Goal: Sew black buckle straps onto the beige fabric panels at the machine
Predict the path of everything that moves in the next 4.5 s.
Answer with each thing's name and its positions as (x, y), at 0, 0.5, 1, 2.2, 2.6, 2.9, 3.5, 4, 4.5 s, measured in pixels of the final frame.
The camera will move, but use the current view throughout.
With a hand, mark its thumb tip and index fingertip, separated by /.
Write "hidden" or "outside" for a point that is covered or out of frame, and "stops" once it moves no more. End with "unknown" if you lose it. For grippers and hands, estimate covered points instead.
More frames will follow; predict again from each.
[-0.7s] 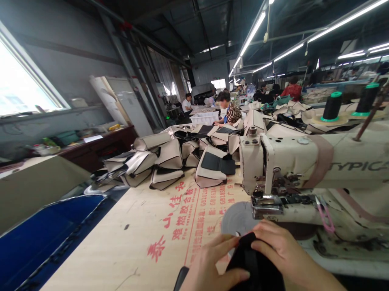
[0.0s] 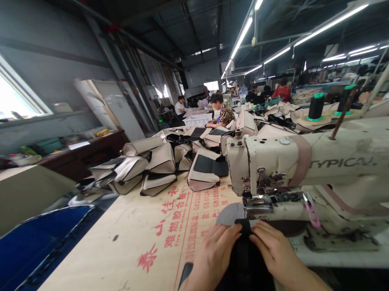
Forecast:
beige and black bag panel with buckle strap: (244, 263) (243, 262) (252, 263) (249, 257) (249, 260) (249, 258) (247, 258) (243, 272) (232, 256)
left hand: (234, 237)/(241, 228) (229, 243)/(237, 224) (241, 245)/(249, 238) (240, 237)/(242, 232) (241, 244)/(242, 247) (240, 239)/(249, 233) (237, 232)/(244, 233) (226, 249)/(240, 232) (228, 218)/(222, 231)
right hand: (252, 236)/(249, 242) (254, 244)/(245, 241) (258, 248)/(253, 250) (259, 241)/(247, 234) (259, 241)/(248, 239) (258, 239)/(249, 234) (253, 233)/(246, 233) (249, 234)/(246, 238) (246, 224)/(248, 239)

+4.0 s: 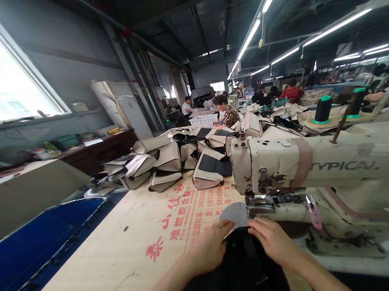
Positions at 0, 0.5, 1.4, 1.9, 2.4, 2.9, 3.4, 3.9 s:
beige and black bag panel with buckle strap: (243, 264) (234, 249) (223, 220) (214, 220) (213, 224) (212, 225) stops
left hand: (228, 242)/(241, 228) (231, 214)/(225, 226) unknown
right hand: (250, 229)/(247, 233) (247, 221)/(249, 235) (248, 206)/(242, 207) (249, 207)/(243, 211) (250, 207)/(243, 211) (248, 207)/(246, 215) (249, 207)/(245, 218) (248, 207)/(247, 219)

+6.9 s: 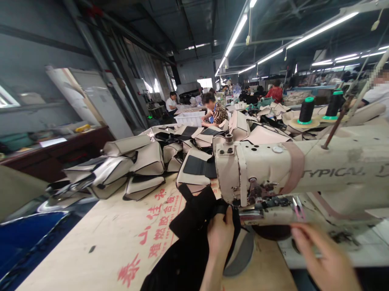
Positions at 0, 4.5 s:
beige and black bag panel with buckle strap: (191, 247) (147, 235)
left hand: (228, 209)/(229, 220) (196, 220)/(187, 223)
right hand: (277, 237)/(275, 227) (230, 231)/(237, 206)

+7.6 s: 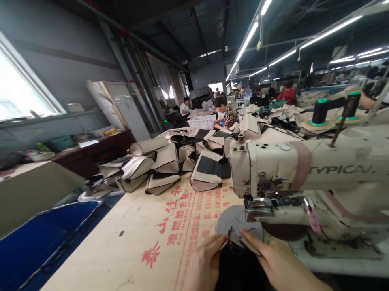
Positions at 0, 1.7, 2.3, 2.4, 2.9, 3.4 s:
beige and black bag panel with buckle strap: (238, 267) (244, 241) (242, 245) (243, 247) stops
left hand: (227, 251)/(235, 240) (240, 246)/(245, 243) (238, 250)/(242, 248) (239, 250)/(242, 248) (236, 236)/(242, 232) (230, 234)/(236, 231)
right hand: (262, 254)/(244, 229) (256, 238)/(246, 237) (251, 249)/(250, 247) (250, 237)/(254, 244) (246, 225)/(251, 229) (254, 239)/(243, 228)

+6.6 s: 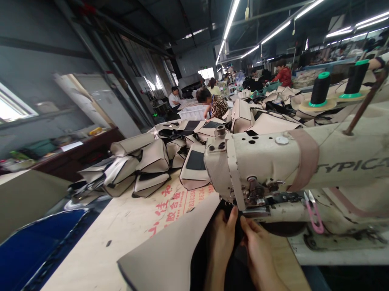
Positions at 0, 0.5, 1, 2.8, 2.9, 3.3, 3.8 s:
left hand: (234, 209)/(234, 217) (235, 211)/(233, 223) (233, 209)/(233, 222) (235, 210)/(228, 227) (234, 210)/(228, 227) (234, 209)/(231, 225) (233, 205)/(232, 220)

